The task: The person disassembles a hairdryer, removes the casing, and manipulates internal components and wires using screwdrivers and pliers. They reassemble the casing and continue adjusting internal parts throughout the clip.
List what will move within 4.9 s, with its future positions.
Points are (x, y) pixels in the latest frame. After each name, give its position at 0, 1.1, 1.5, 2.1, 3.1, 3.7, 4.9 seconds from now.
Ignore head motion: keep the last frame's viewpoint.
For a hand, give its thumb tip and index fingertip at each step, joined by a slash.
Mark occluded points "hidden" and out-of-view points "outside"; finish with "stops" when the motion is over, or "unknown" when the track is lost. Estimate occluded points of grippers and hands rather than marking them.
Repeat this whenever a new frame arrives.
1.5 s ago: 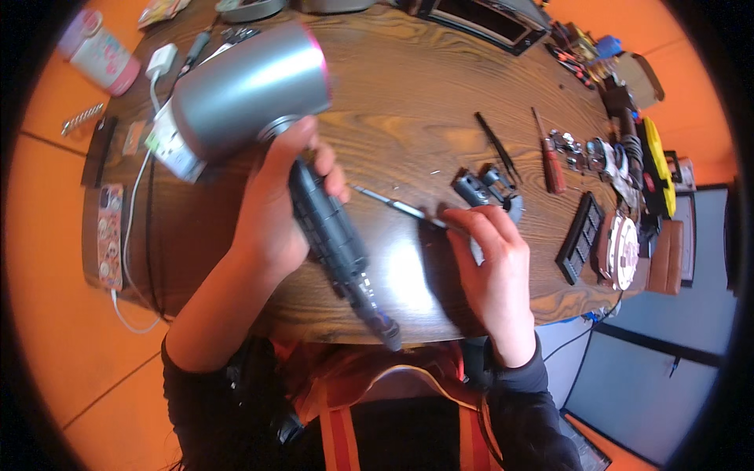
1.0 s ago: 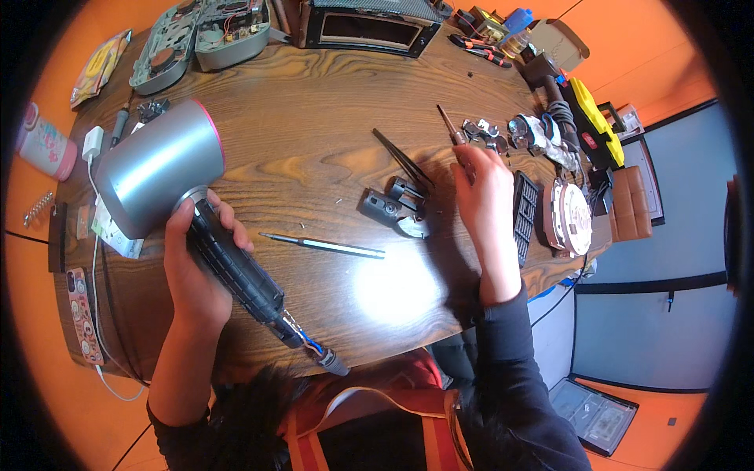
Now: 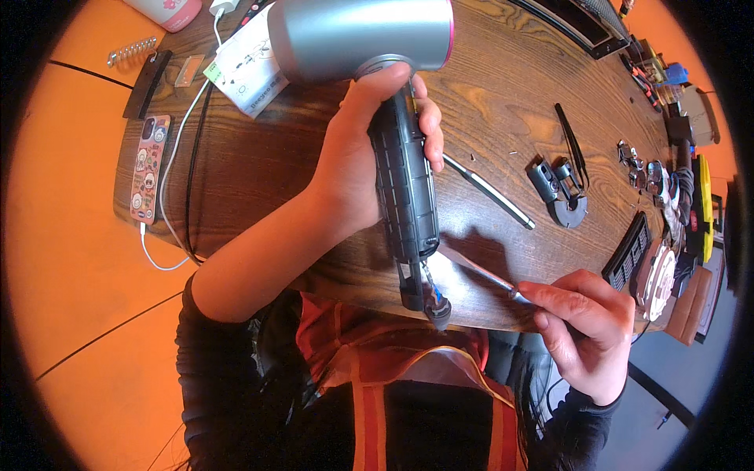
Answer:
grey hairdryer with pink ring: (386, 80) (414, 89) (415, 94) (411, 94) (427, 74) (434, 85) (447, 86)
red-handled flathead screwdriver: (516, 293) (502, 292) (485, 274) (490, 275) (546, 188) (559, 211) (535, 189)
power cord with ribbed strain relief: (438, 313) (435, 318) (437, 319) (438, 320) (443, 317) (441, 313) (420, 308)
left hand: (396, 61)/(420, 89) (452, 93)/(447, 118) (453, 103)/(442, 120) (448, 101)/(439, 122) (400, 65)/(461, 91) (472, 130)/(437, 89) (489, 152)/(419, 85)
right hand: (536, 314)/(527, 282) (546, 309)/(508, 297) (528, 310)/(493, 276) (526, 306)/(499, 278) (578, 240)/(572, 196) (563, 240)/(566, 207) (550, 232)/(549, 185)

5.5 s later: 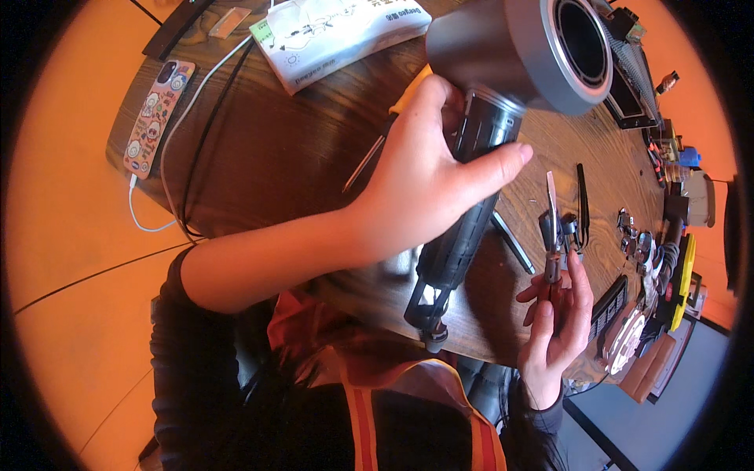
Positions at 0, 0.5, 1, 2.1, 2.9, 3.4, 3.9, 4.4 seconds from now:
grey hairdryer with pink ring: (495, 106) (491, 94) (494, 109) (453, 111) (426, 98) (465, 117) (504, 148) (503, 153)
red-handled flathead screwdriver: (553, 259) (527, 250) (539, 244) (504, 335) (500, 328) (524, 304) (547, 306) (602, 297)
power cord with ribbed strain relief: (434, 337) (434, 339) (433, 341) (436, 338) (439, 327) (443, 338) (444, 351) (445, 352)
left hand: (511, 156)/(484, 106) (493, 113)/(475, 114) (525, 127)/(526, 145) (502, 137)/(480, 137) (479, 114)/(462, 124) (503, 151)/(484, 142) (507, 233)/(511, 164) (509, 237)/(510, 166)
right hand: (541, 300)/(564, 253) (461, 270)/(495, 242) (457, 293)/(505, 249) (521, 369)/(517, 333) (507, 342)/(501, 305) (536, 303)/(525, 281) (552, 297)/(531, 280) (601, 301)/(594, 275)

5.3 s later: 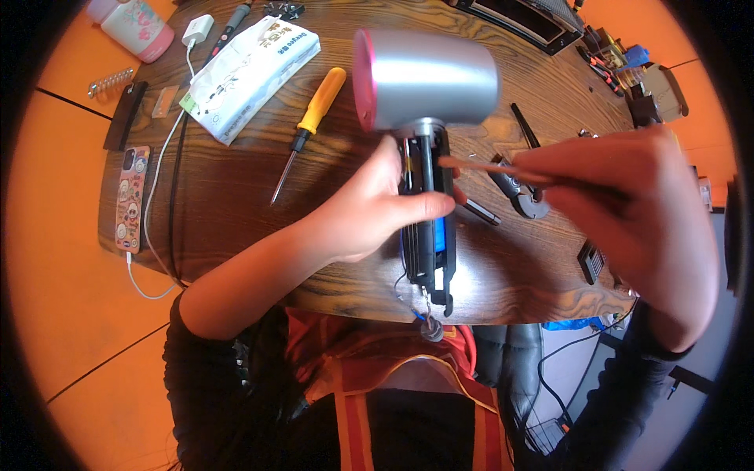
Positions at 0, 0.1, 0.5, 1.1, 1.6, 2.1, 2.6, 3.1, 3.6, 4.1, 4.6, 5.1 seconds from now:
grey hairdryer with pink ring: (424, 125) (412, 118) (405, 112) (408, 118) (415, 137) (422, 144) (418, 188) (414, 162) (386, 230) (377, 256) (373, 276) (372, 273)
red-handled flathead screwdriver: (536, 177) (593, 147) (485, 180) (475, 163) stops
left hand: (447, 207)/(438, 137) (442, 193)/(433, 133) (439, 189)/(432, 128) (450, 227)/(458, 161) (454, 271)/(497, 185) (454, 295)/(509, 209) (418, 304)/(489, 235) (464, 291)/(475, 209) (434, 326)/(432, 298) (378, 315)/(347, 185) (388, 317)/(348, 201) (386, 324)/(348, 198)
right hand: (573, 171)/(548, 149) (624, 167)/(598, 138) (486, 200)/(492, 169) (436, 316)/(465, 226) (450, 315)/(477, 254) (450, 332)/(480, 276) (451, 342)/(477, 300) (469, 327)/(494, 267) (487, 331)/(484, 282) (485, 332)/(475, 295) (489, 350)/(475, 312) (482, 342)/(471, 310)

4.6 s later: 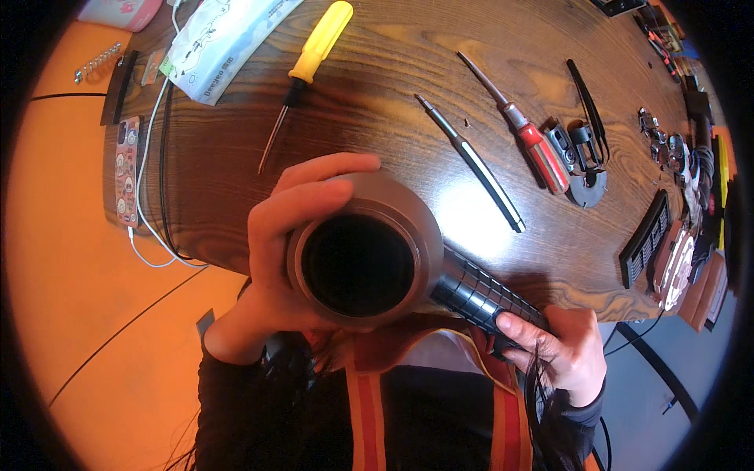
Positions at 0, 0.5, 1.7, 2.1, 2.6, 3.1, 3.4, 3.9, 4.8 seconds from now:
grey hairdryer with pink ring: (383, 261) (381, 259) (378, 265) (373, 260) (370, 252) (391, 210) (432, 204) (436, 204) (453, 197)
left hand: (394, 316)/(338, 181) (391, 325)/(336, 178) (385, 309)/(321, 196) (378, 301)/(311, 190) (375, 287)/(294, 143) (416, 301)/(422, 256) (460, 281)/(455, 225) (452, 273)/(456, 228) (467, 280)/(470, 232)
right hand: (508, 350)/(499, 311) (502, 340)/(495, 309) (601, 309)/(513, 306) (509, 323)/(508, 280) (504, 315)/(502, 284) (508, 300)/(499, 278) (518, 305)/(507, 280) (531, 321)/(514, 283) (530, 329)/(549, 310)

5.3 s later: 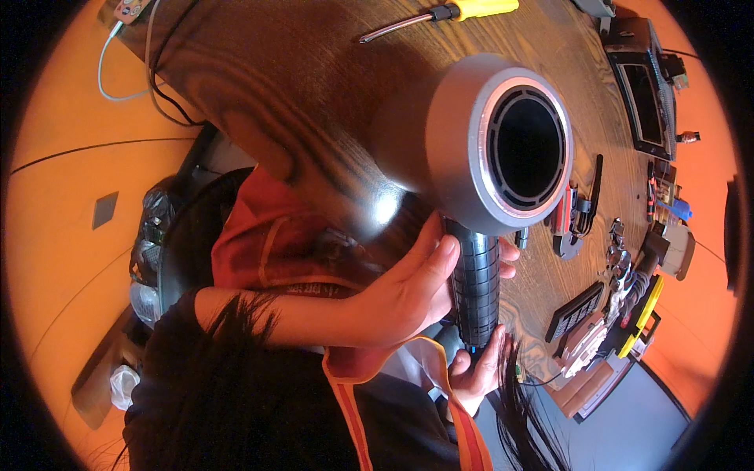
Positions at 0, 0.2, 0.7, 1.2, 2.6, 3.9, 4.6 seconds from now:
grey hairdryer with pink ring: (477, 183) (475, 181) (472, 169) (482, 168) (492, 167) (492, 166) (462, 173)
left hand: (444, 220)/(497, 225) (436, 197)/(496, 212) (428, 229)/(482, 220) (436, 236)/(482, 238) (489, 283)/(497, 221) (495, 294)/(500, 218) (523, 252)/(599, 36)
right hand: (482, 334)/(486, 321) (471, 346)/(498, 317) (435, 353)/(492, 317) (454, 358)/(507, 321) (453, 346)/(506, 319) (457, 352)/(507, 320) (441, 329)/(481, 297)

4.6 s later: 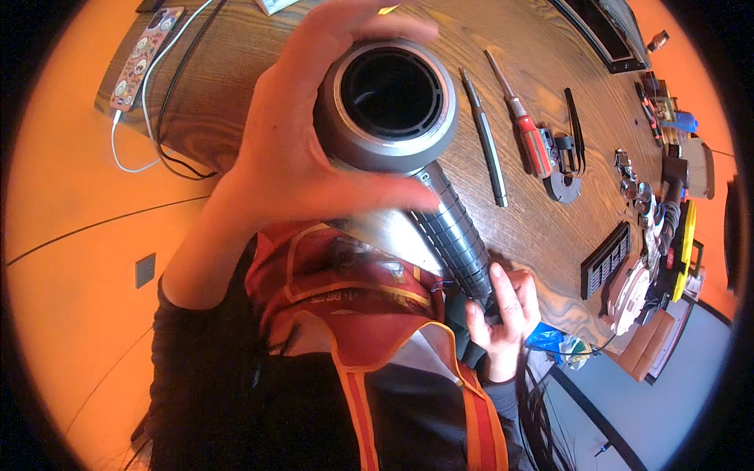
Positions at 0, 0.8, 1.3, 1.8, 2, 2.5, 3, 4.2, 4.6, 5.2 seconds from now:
grey hairdryer with pink ring: (403, 147) (400, 153) (354, 145) (394, 148) (409, 169) (416, 158) (474, 145) (618, 340) (655, 266) (576, 235)
power cord with ribbed strain relief: hidden hidden hidden hidden hidden hidden hidden (437, 301) (283, 221) (287, 231)
left hand: (431, 182)/outside (372, 90)/(384, 30) (306, 74)/(356, 19) (341, 113)/(305, 22) (352, 284)/(349, 260) (368, 242)/(398, 234) (362, 254)/(382, 238) (409, 285)/(415, 276) (147, 316)/(168, 288) (208, 300)/(230, 285)
right hand: (456, 306)/(486, 264) (577, 305)/(548, 249) (585, 309)/(539, 249) (493, 355)/(522, 262) (460, 360)/(528, 264) (397, 259)/(475, 171) (461, 170)/(537, 108) (630, 360)/(635, 290) (662, 294)/(661, 204) (587, 269)/(568, 180)

